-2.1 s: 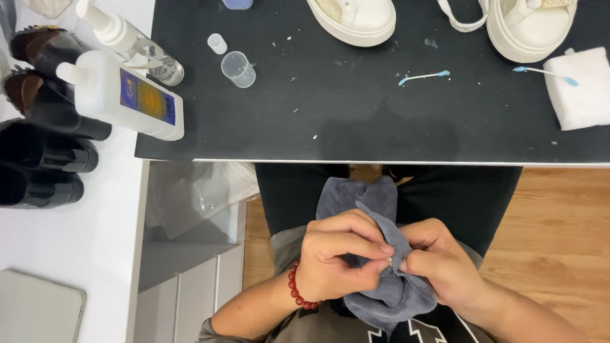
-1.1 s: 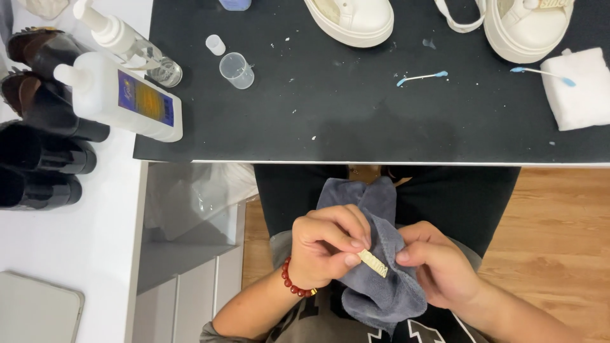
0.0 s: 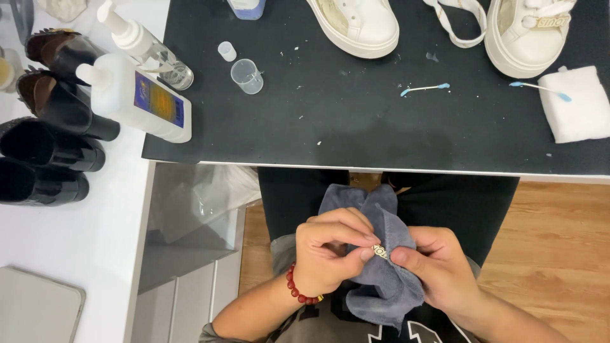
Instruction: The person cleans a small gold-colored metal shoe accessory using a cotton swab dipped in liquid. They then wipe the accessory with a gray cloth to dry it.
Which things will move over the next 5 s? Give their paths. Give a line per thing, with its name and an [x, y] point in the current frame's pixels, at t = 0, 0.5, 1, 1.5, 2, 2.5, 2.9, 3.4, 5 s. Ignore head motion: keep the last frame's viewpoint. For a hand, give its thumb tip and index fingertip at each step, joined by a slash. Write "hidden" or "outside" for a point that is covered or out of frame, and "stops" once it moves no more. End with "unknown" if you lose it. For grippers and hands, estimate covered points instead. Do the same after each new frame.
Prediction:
small gold metal shoe accessory: [380, 252] [379, 247] [376, 260] [378, 245] [373, 234] [381, 227] [385, 223] hidden [330, 199]
gray cloth: [381, 257] [393, 236] [397, 231] [387, 225] [403, 223] [388, 212] [382, 203] [390, 204] hidden
left hand: [373, 251]/[375, 244] [378, 257]/[376, 237] [384, 270]/[381, 251] [378, 252]/[380, 235] [376, 240]/[375, 223] [382, 233]/[380, 216] [377, 223]/[382, 206] [381, 228]/[391, 207] [332, 208]/[334, 189]
right hand: [398, 254]/[385, 249] [396, 261]/[408, 251] [394, 258]/[402, 248] [405, 249]/[394, 232] [428, 231]/[412, 217] [401, 243]/[380, 232] [397, 230]/[381, 220] [397, 230]/[392, 218] outside

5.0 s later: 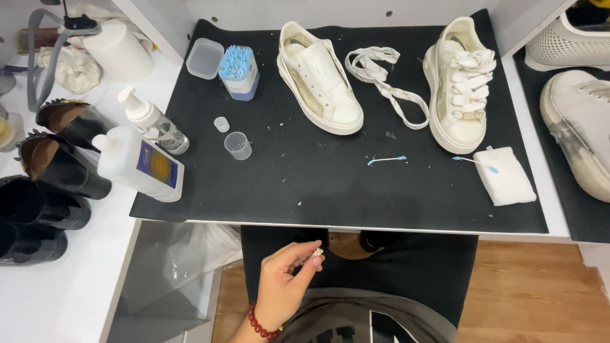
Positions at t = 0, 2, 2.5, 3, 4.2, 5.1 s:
small gold metal shoe accessory: [317, 252] [305, 251] [311, 264] [332, 260] [352, 277] [358, 288]
loose white shoelace: [385, 84] hidden hidden [399, 328] [384, 282] [393, 291]
left hand: [319, 261]/[321, 243] [318, 267]/[301, 231] [323, 285]/[307, 242] [330, 275]/[333, 249] [358, 283]/[360, 266] [358, 291]/[362, 277]

